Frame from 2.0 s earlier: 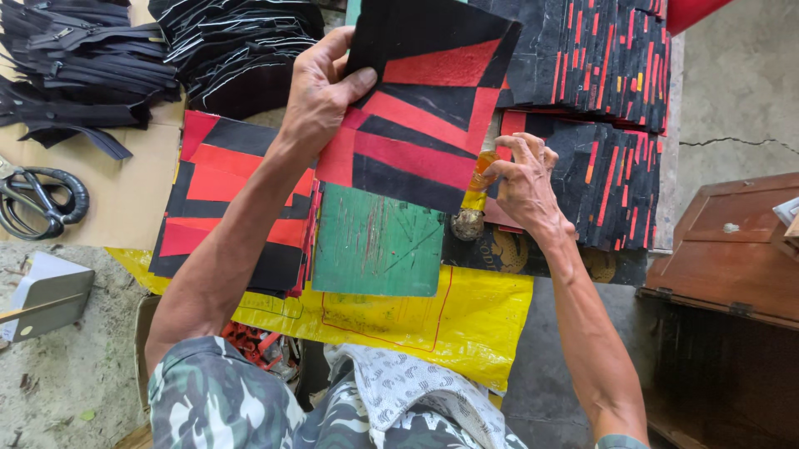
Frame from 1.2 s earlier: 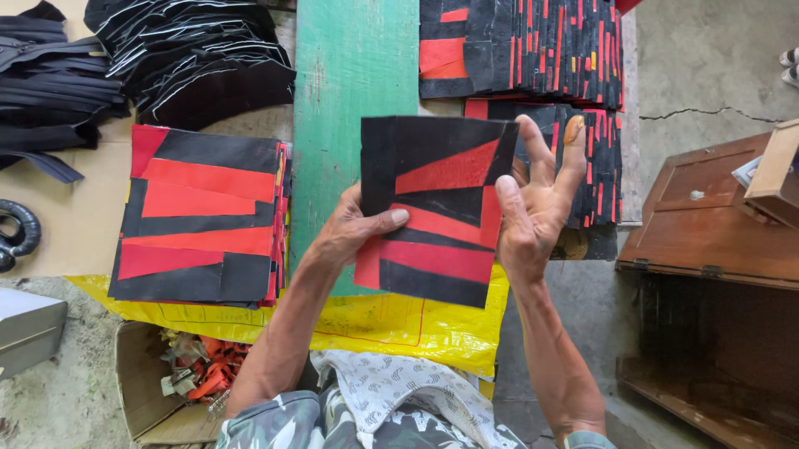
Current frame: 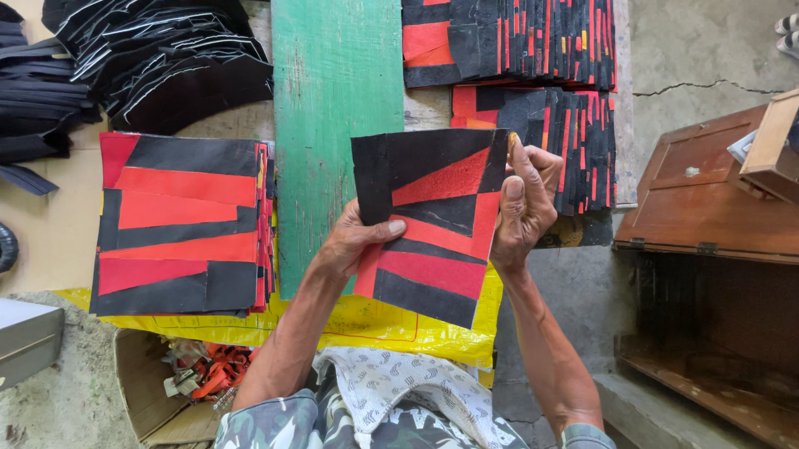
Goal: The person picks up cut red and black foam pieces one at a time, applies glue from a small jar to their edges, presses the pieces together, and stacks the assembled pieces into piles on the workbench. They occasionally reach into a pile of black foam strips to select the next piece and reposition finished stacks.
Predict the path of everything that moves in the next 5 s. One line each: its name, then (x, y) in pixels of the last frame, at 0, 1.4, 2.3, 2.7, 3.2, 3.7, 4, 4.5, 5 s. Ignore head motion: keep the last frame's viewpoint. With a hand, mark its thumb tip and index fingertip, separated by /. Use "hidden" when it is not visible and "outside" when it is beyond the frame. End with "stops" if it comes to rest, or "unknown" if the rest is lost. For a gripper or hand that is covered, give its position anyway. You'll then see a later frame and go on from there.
red and black patchwork panel: (427, 222) (423, 219) (414, 177) (418, 174) (415, 169) (415, 168) (421, 178) (362, 127) (379, 146)
left hand: (396, 226)/(400, 202) (393, 223)/(399, 202) (390, 198)/(390, 171) (393, 196)/(391, 172) (392, 191)/(391, 168) (392, 190)/(391, 164) (396, 197)/(394, 170) (361, 167)/(351, 131) (369, 192)/(367, 147)
right hand: (510, 178)/(515, 143) (507, 180)/(505, 134) (497, 209)/(487, 177) (493, 189)/(496, 144) (494, 199)/(490, 156) (502, 209)/(491, 171) (504, 181)/(495, 136) (481, 181)/(470, 170) (455, 164)/(444, 158)

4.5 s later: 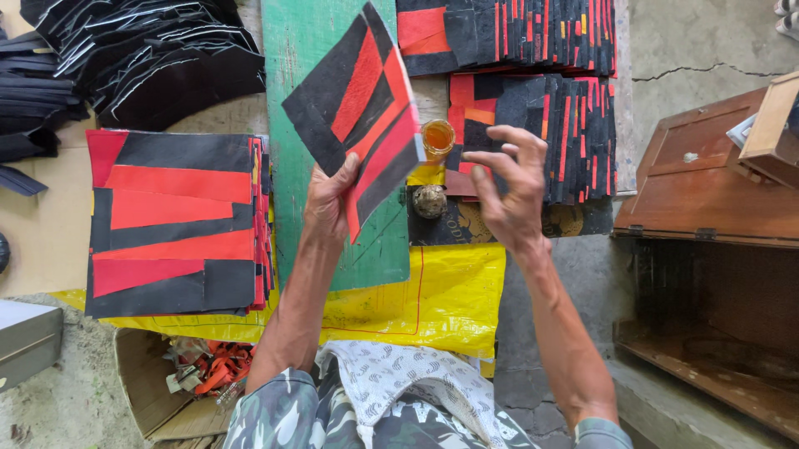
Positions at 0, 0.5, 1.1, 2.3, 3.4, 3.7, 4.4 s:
red and black patchwork panel: (358, 118) (376, 138) (382, 129) (378, 121) (426, 166) (432, 191) outside
left hand: (358, 160)/(347, 123) (366, 185)/(364, 139) (373, 178)/(370, 131) (372, 170)/(367, 123) (399, 201)/(427, 157) (398, 205)/(431, 171) outside
right hand: (481, 172)/(469, 160) (453, 155)/(442, 148) (478, 179)/(473, 147) (464, 210)/(468, 180) (502, 190)/(496, 136) (562, 125)/(566, 73) (590, 155)/(652, 113)

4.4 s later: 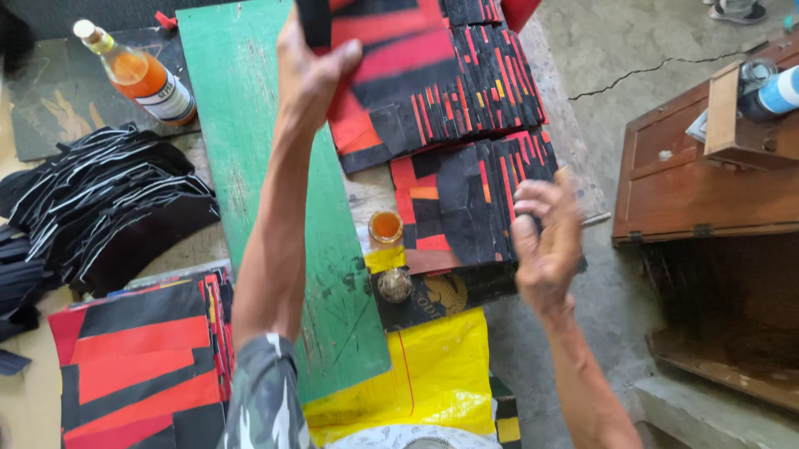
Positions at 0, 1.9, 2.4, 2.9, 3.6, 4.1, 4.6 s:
curved black foam strip: hidden hidden hidden hidden hidden (177, 228) (184, 204)
right hand: (526, 220)/(568, 173) (455, 244)/(464, 220) (430, 235)/(398, 223) stops

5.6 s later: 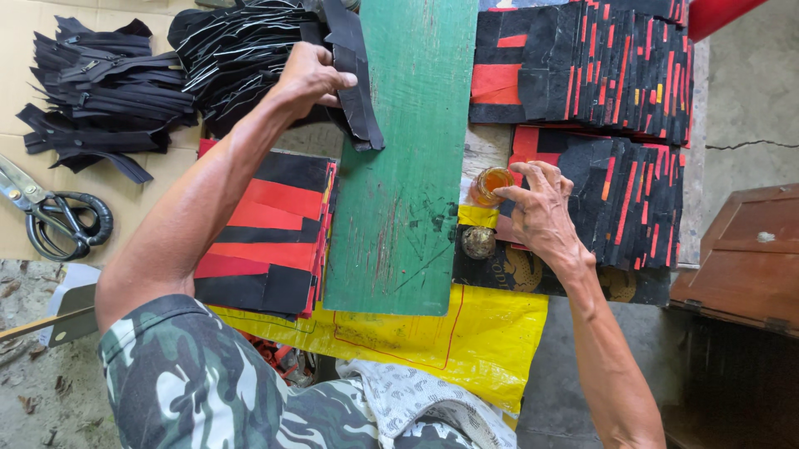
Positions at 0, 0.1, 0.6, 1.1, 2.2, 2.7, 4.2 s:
curved black foam strip: (353, 69) (355, 70) (362, 75) (398, 117) (394, 119) (429, 163) (463, 233)
left hand: (352, 81)/(346, 76) (361, 94)/(352, 88) (363, 93)/(371, 85) (357, 127)/(368, 93) (354, 117)/(384, 97) (423, 172)/(418, 151) (480, 234)/(478, 169)
right hand: (520, 208)/(499, 193) (520, 208)/(498, 193) (520, 209)/(499, 194) (520, 208)/(498, 193) (521, 198)/(500, 192) (529, 185)/(519, 158) (504, 225)/(505, 193)

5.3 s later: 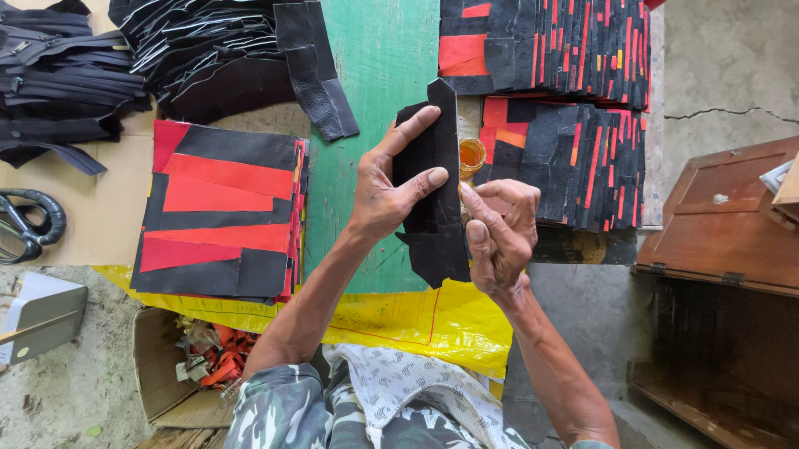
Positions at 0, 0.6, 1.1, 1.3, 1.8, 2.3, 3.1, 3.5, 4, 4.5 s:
curved black foam strip: (432, 187) (426, 183) (434, 203) (441, 217) (441, 212) (424, 184) (432, 169) (430, 158) (438, 152) (435, 147)
left hand: (448, 176)/(433, 111) (441, 166)/(427, 106) (448, 180)/(445, 118) (454, 198)/(458, 134) (455, 194)/(457, 131) (438, 160)/(429, 99) (428, 185)/(431, 148) (440, 192)/(440, 142) (450, 197)/(450, 142) (448, 191)/(446, 135)
right hand: (472, 223)/(466, 190) (477, 244)/(464, 198) (482, 213)/(470, 164) (494, 198)/(487, 143) (490, 200)/(484, 147) (495, 244)/(468, 215) (495, 172)/(471, 168) (480, 187)/(479, 162) (471, 194)/(479, 156) (471, 205)/(473, 172)

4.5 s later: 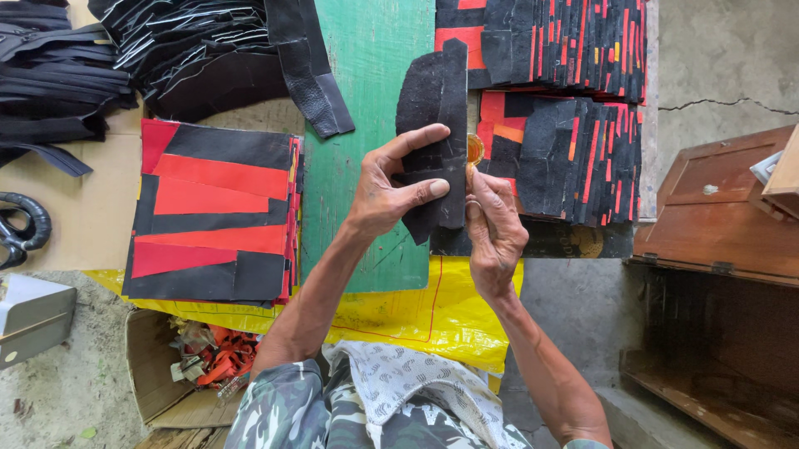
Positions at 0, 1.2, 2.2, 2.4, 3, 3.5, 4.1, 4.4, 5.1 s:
curved black foam strip: (433, 143) (425, 135) (482, 115) (497, 22) outside outside outside outside outside
left hand: (447, 188)/(444, 131) (440, 170)/(432, 114) (482, 148)/(488, 104) (492, 52)/(508, 6) outside outside outside outside outside
right hand: (470, 202)/(473, 169) (477, 213)/(469, 177) (597, 165)/(642, 81) (702, 176)/(749, 111) (571, 203)/(610, 169) (549, 209)/(584, 182) (551, 211)/(585, 186) (552, 210)/(583, 186) (522, 194)/(544, 166)

